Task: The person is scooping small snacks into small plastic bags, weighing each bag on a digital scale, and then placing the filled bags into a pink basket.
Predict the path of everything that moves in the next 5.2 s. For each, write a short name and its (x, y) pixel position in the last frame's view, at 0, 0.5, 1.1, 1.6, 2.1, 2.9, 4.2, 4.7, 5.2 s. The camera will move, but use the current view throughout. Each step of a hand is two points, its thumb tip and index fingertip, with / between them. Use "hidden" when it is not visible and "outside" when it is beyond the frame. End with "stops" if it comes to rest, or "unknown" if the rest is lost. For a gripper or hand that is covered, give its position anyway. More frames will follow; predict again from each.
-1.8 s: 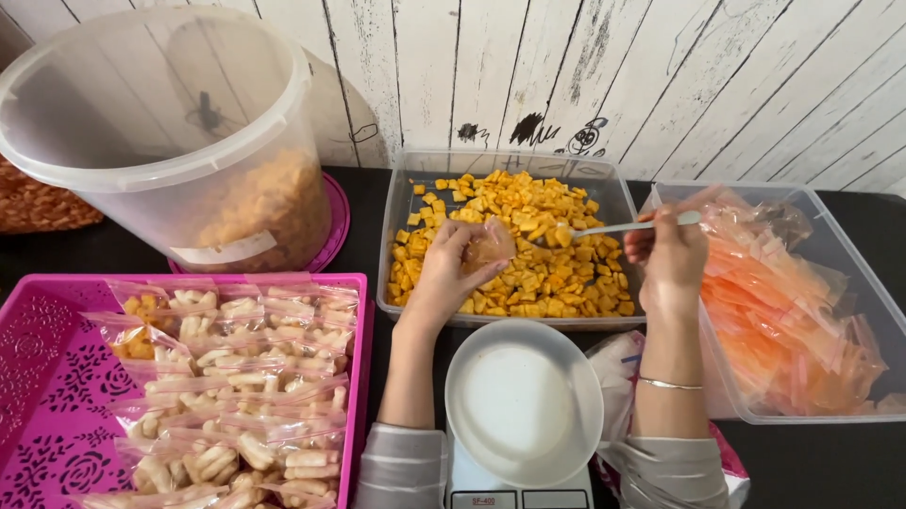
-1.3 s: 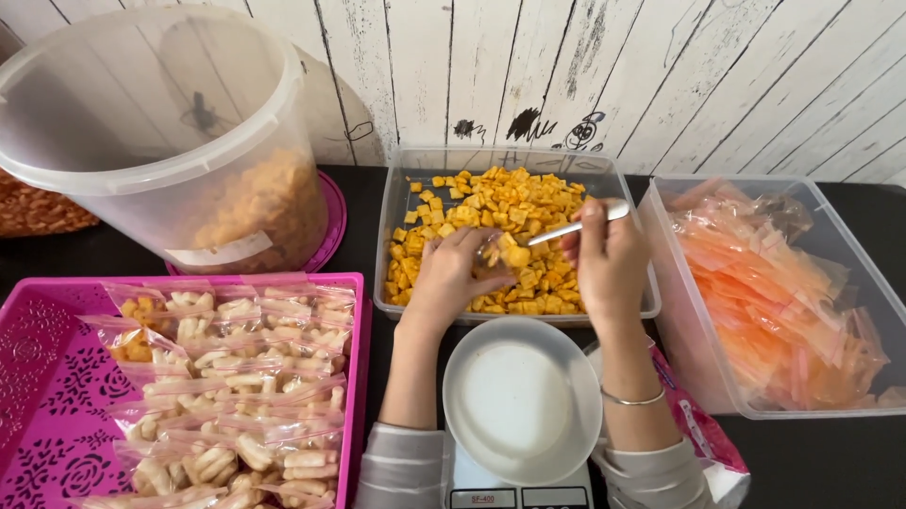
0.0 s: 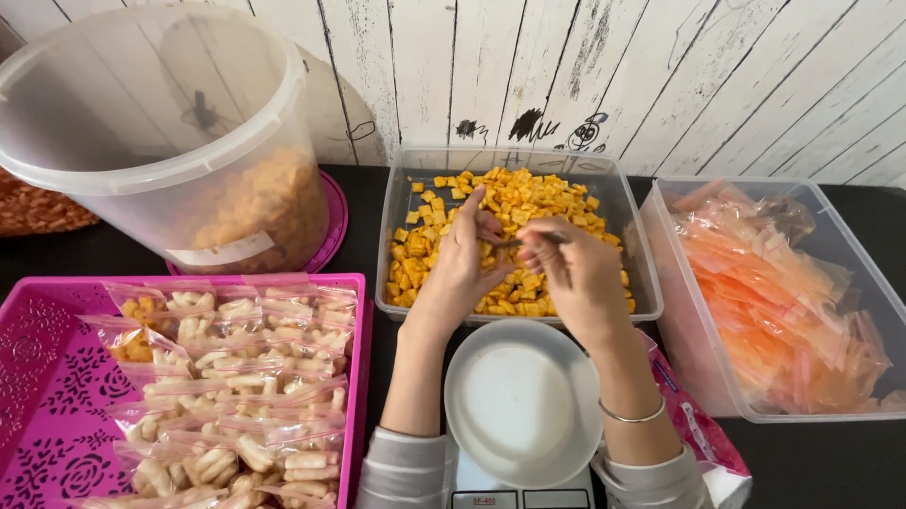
metal spoon: (521, 240) (520, 247) (616, 213) (600, 242) (568, 248) (632, 228) (585, 221) (549, 235) (547, 231)
left hand: (509, 267)/(483, 192) (511, 269)/(484, 190) (507, 247)/(500, 205) (522, 262)/(498, 208) (524, 266)/(496, 208) (529, 274)/(498, 222) (524, 262)/(501, 227) (529, 263)/(513, 216) (531, 275)/(496, 202)
right hand: (528, 235)/(522, 237) (528, 237)/(520, 245) (680, 205)/(654, 208) (628, 211)/(617, 231) (591, 221)/(577, 239) (680, 212)/(657, 219) (630, 203)/(611, 216) (570, 224)/(562, 233) (578, 218)/(564, 228)

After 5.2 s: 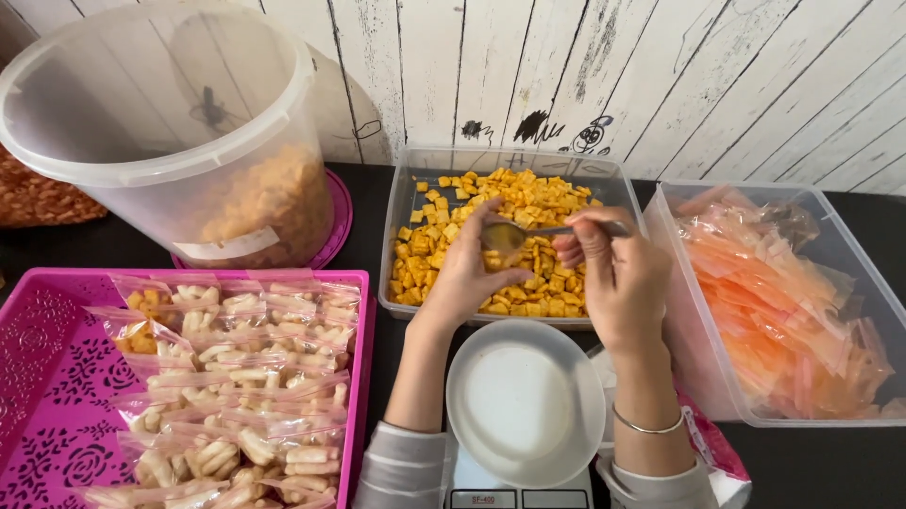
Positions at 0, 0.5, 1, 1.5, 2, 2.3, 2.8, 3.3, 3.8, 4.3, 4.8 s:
metal spoon: (552, 230) (593, 240) (559, 249) (592, 243) (612, 229) (564, 231) (592, 232) (557, 238) (575, 237) (582, 227) (585, 239)
small clear plastic snack bag: (500, 256) (483, 230) (482, 234) (489, 238) (502, 257) (505, 256) (499, 251) (504, 256) (503, 257) (509, 260) (482, 251)
left hand: (534, 275)/(501, 202) (510, 239)/(493, 200) (506, 242)/(485, 198) (517, 254)/(485, 210) (527, 283)/(505, 229) (528, 275)/(509, 231) (527, 260)/(508, 226) (528, 265)/(518, 229) (525, 265)/(513, 226) (494, 234)/(509, 211) (465, 221)/(477, 221)
right hand: (583, 218)/(568, 228) (623, 209)/(613, 235) (589, 222)/(574, 240) (634, 223)/(614, 231) (666, 207)/(640, 218) (601, 208)/(581, 224) (634, 217)/(616, 227) (584, 228)/(573, 236) (610, 224)/(596, 234) (624, 213)/(604, 223) (618, 212)/(604, 232)

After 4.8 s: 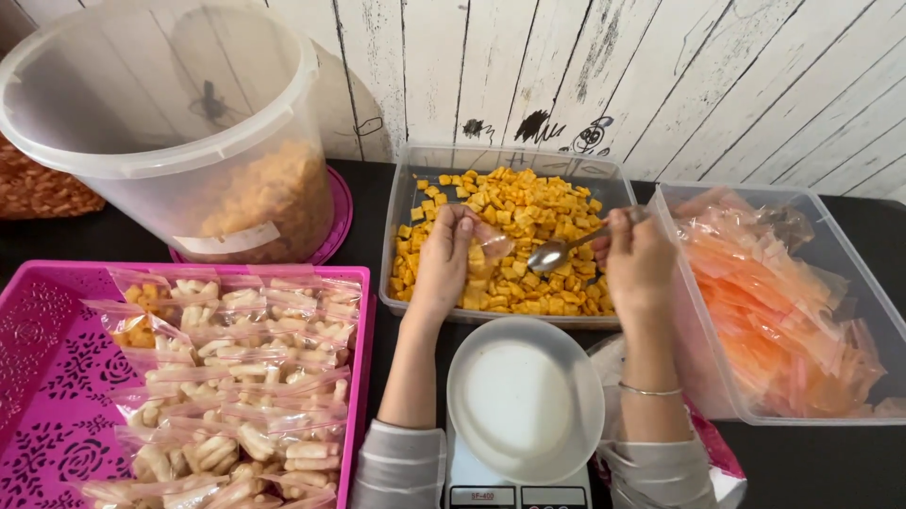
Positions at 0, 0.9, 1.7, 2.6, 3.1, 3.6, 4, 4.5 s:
metal spoon: (586, 239) (565, 250) (555, 246) (551, 249) (594, 218) (566, 219) (568, 222) (568, 260)
small clear plastic snack bag: (484, 249) (483, 242) (473, 234) (475, 236) (495, 245) (496, 241) (493, 243) (491, 236)
left hand: (468, 219)/(480, 219) (498, 248)/(481, 199) (495, 233)/(475, 199) (499, 238)/(476, 201) (518, 259)/(499, 212) (515, 250)/(488, 199) (513, 247)/(486, 197) (519, 246)/(485, 188)
right hand: (619, 212)/(605, 232) (606, 225)/(586, 239) (599, 224)/(579, 235) (591, 227)/(574, 238) (653, 204)/(628, 210) (604, 215)/(588, 221) (611, 216)/(593, 222) (585, 250)/(595, 253)

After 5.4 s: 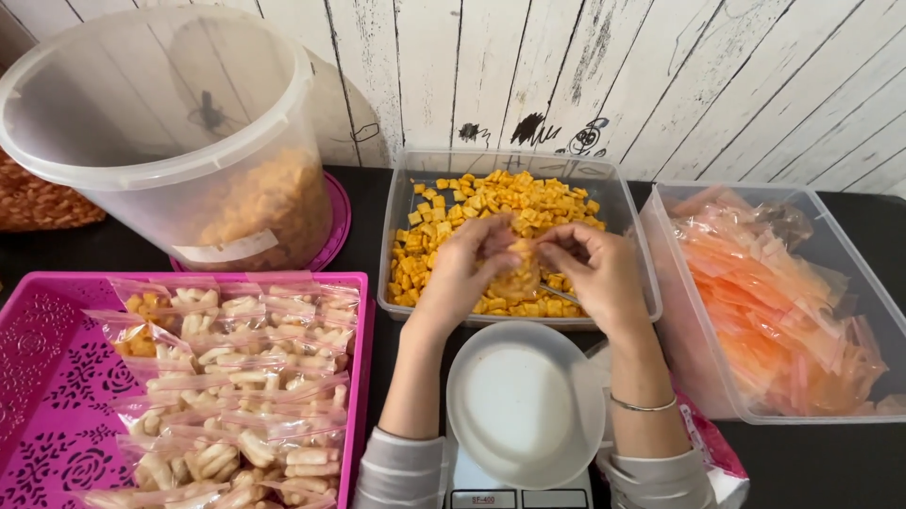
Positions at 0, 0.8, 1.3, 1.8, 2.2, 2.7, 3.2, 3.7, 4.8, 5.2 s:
small clear plastic snack bag: (517, 269) (520, 281) (525, 263) (530, 264) (533, 268) (532, 281) (532, 392) (516, 418) (519, 425) (521, 418)
left hand: (525, 263)/(514, 218) (518, 257)/(515, 250) (523, 289)/(513, 253) (526, 293)/(515, 258) (527, 264)/(523, 252) (525, 261)/(522, 250) (517, 353)/(516, 342) (499, 382)/(493, 374) (495, 385)/(482, 358) (506, 375)/(491, 353)
right hand: (534, 246)/(536, 239) (523, 263)/(526, 251) (533, 246)/(537, 234) (541, 246)/(541, 240) (543, 264)/(547, 234) (544, 264)/(552, 244) (557, 358)/(560, 345) (541, 381)/(541, 368) (575, 376)/(569, 358) (556, 426)/(548, 381)

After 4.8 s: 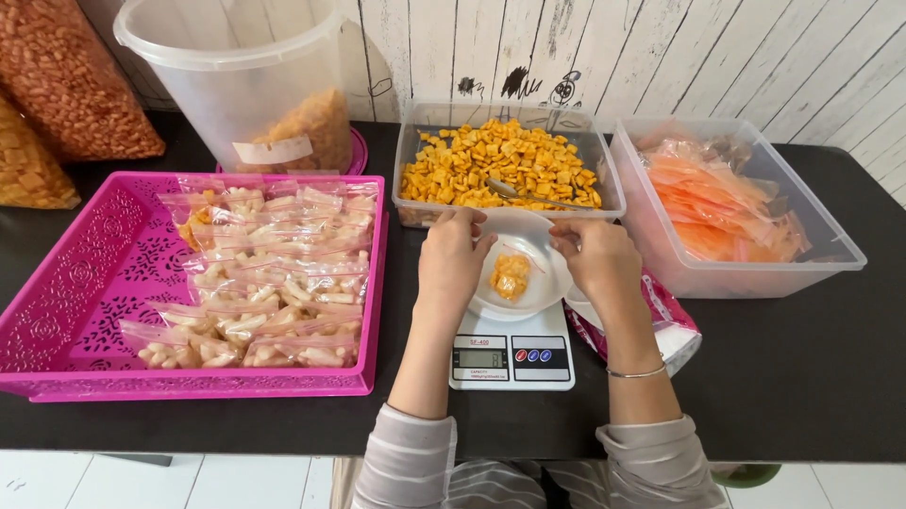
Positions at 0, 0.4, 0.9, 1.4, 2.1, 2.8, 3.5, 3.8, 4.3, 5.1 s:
small clear plastic snack bag: (511, 273) (513, 272) (517, 270) (531, 202) (532, 158) (524, 154) (522, 168) (527, 167) (523, 164) (519, 239)
left hand: (491, 239)/(480, 220) (500, 249)/(488, 234) (505, 253)/(492, 232) (517, 198)/(508, 169) (536, 148)/(520, 135) (525, 146)/(517, 134) (527, 141)/(512, 136) (524, 144)/(504, 134) (518, 141)/(515, 142) (506, 217)/(501, 215)
right hand: (556, 245)/(552, 234) (542, 284)/(535, 253) (537, 258)/(533, 257) (541, 182)/(562, 164) (542, 162)/(550, 135) (536, 153)/(541, 140) (531, 148)/(536, 142) (538, 132)/(553, 146) (534, 146)/(537, 144) (534, 217)/(542, 207)

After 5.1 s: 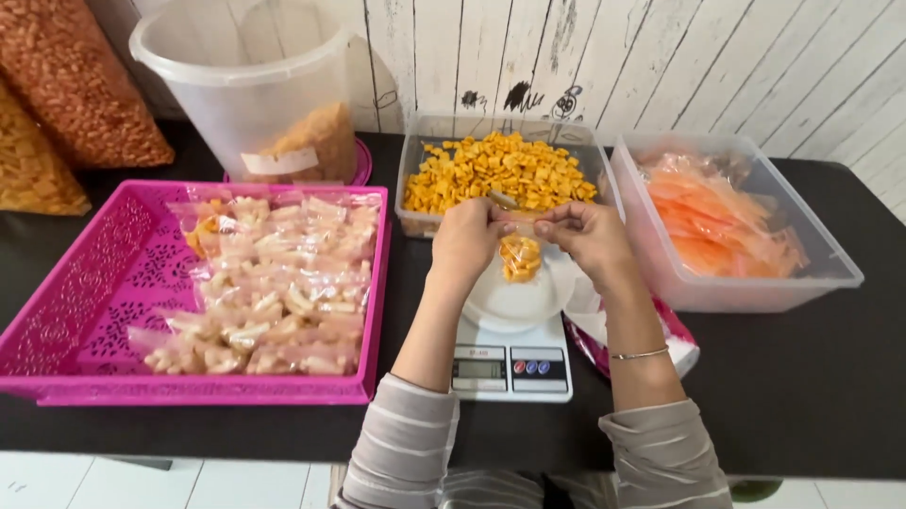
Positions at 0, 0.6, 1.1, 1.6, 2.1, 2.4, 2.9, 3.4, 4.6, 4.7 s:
small clear plastic snack bag: (520, 249) (505, 274) (510, 273) (510, 273) (526, 271) (528, 267) (532, 211) (526, 207) (509, 188) (484, 189)
left hand: (508, 227)/(502, 225) (483, 256)/(475, 239) (490, 250)/(476, 231) (499, 249)/(486, 232) (520, 282)/(501, 237) (517, 288)/(500, 239) (554, 238)/(518, 188) (528, 192)/(526, 188) (496, 175)/(490, 175) (468, 172)/(462, 175)
right hand: (535, 228)/(543, 218) (528, 259)/(528, 235) (550, 240)/(551, 219) (555, 238)/(554, 220) (560, 242)/(556, 228) (558, 243)/(555, 231) (547, 214)/(549, 198) (532, 198)/(534, 184) (537, 184)/(544, 187) (517, 183)/(522, 181)

